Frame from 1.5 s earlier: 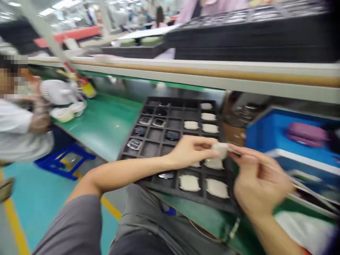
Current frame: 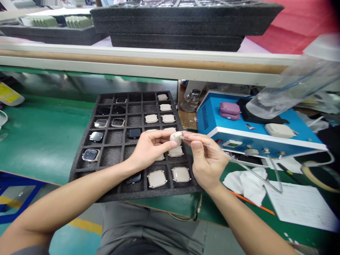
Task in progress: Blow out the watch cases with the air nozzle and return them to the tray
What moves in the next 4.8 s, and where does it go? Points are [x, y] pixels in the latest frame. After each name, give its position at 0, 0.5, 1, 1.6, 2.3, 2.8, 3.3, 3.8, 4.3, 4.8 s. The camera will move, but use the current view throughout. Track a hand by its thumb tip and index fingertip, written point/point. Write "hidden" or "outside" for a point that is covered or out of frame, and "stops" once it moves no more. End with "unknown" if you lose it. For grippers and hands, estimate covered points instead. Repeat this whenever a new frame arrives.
beige watch case: [176, 138] [175, 138] [177, 137] [177, 137] [177, 136] [177, 137] [177, 136] [178, 136] [168, 134] [150, 108]
left hand: [182, 145]/[180, 135] [182, 145]/[181, 135] [182, 144]/[180, 133] [181, 144]/[180, 133] [182, 144]/[180, 133] [181, 144]/[180, 134] [182, 143]/[179, 134] [182, 144]/[179, 133] [167, 134]/[170, 126] [147, 108]/[152, 103]

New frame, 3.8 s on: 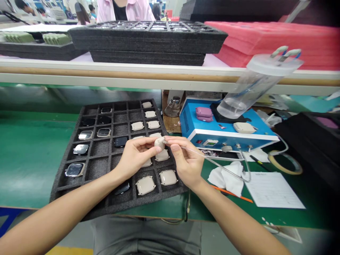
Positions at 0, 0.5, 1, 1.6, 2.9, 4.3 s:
beige watch case: [160, 143] [152, 142] [135, 117] stops
beige watch case: [104, 132] [104, 132] [102, 133] [101, 135] [160, 145] [160, 143]
left hand: [164, 150]/[162, 140] [151, 142]/[153, 134] [133, 117]/[137, 112] [105, 136]/[110, 130] [165, 149]/[161, 141] [165, 149]/[163, 138]

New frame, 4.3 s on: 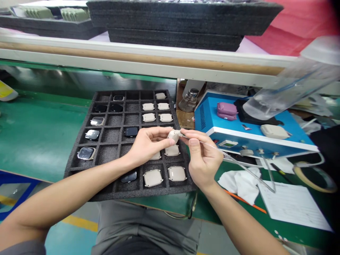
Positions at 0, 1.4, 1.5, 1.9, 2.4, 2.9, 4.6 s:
beige watch case: [174, 136] [178, 134] [178, 134] [177, 134] [178, 134] [177, 135] [147, 97]

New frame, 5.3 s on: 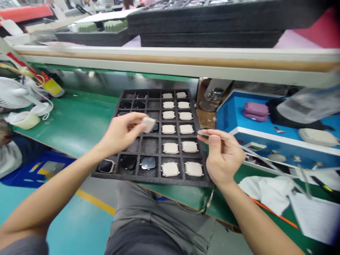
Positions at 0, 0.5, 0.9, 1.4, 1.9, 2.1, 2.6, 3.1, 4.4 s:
beige watch case: [148, 124] [190, 132] [191, 131] stops
left hand: [147, 129]/[148, 122] [195, 137]/[190, 130] [196, 137]/[193, 129] [195, 137]/[194, 129] stops

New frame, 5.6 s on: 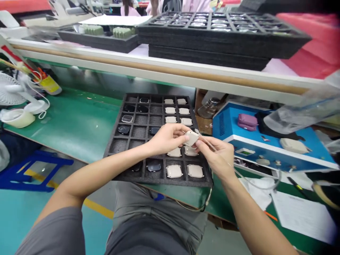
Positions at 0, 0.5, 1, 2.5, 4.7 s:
air nozzle with clear tube: [203, 140] [184, 132] [164, 118] hidden hidden
beige watch case: [191, 138] [165, 119] [135, 128] [162, 154] hidden
beige watch case: [174, 171] [174, 171] [174, 171] [173, 161] [173, 169]
left hand: [192, 140]/[194, 136] [163, 123]/[164, 119] [144, 132]/[142, 127] [182, 164]/[177, 157] [169, 171]/[172, 165]
right hand: [195, 141]/[193, 140] [177, 126]/[179, 127] [162, 120]/[159, 121] [186, 167]/[179, 167] unknown

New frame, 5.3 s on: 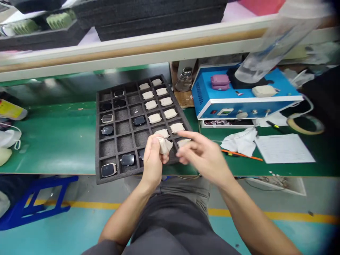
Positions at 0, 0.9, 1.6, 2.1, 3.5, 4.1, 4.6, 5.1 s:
air nozzle with clear tube: hidden [205, 92] [175, 113] [173, 115] [175, 111] stops
beige watch case: [158, 142] [153, 120] [163, 118] stops
left hand: [158, 134]/[163, 140] [155, 123]/[152, 116] [167, 122]/[164, 114] stops
right hand: [183, 148]/[181, 137] [221, 103]/[219, 104] [179, 115]/[174, 113] [176, 118]/[172, 114] [175, 113]/[170, 114] stops

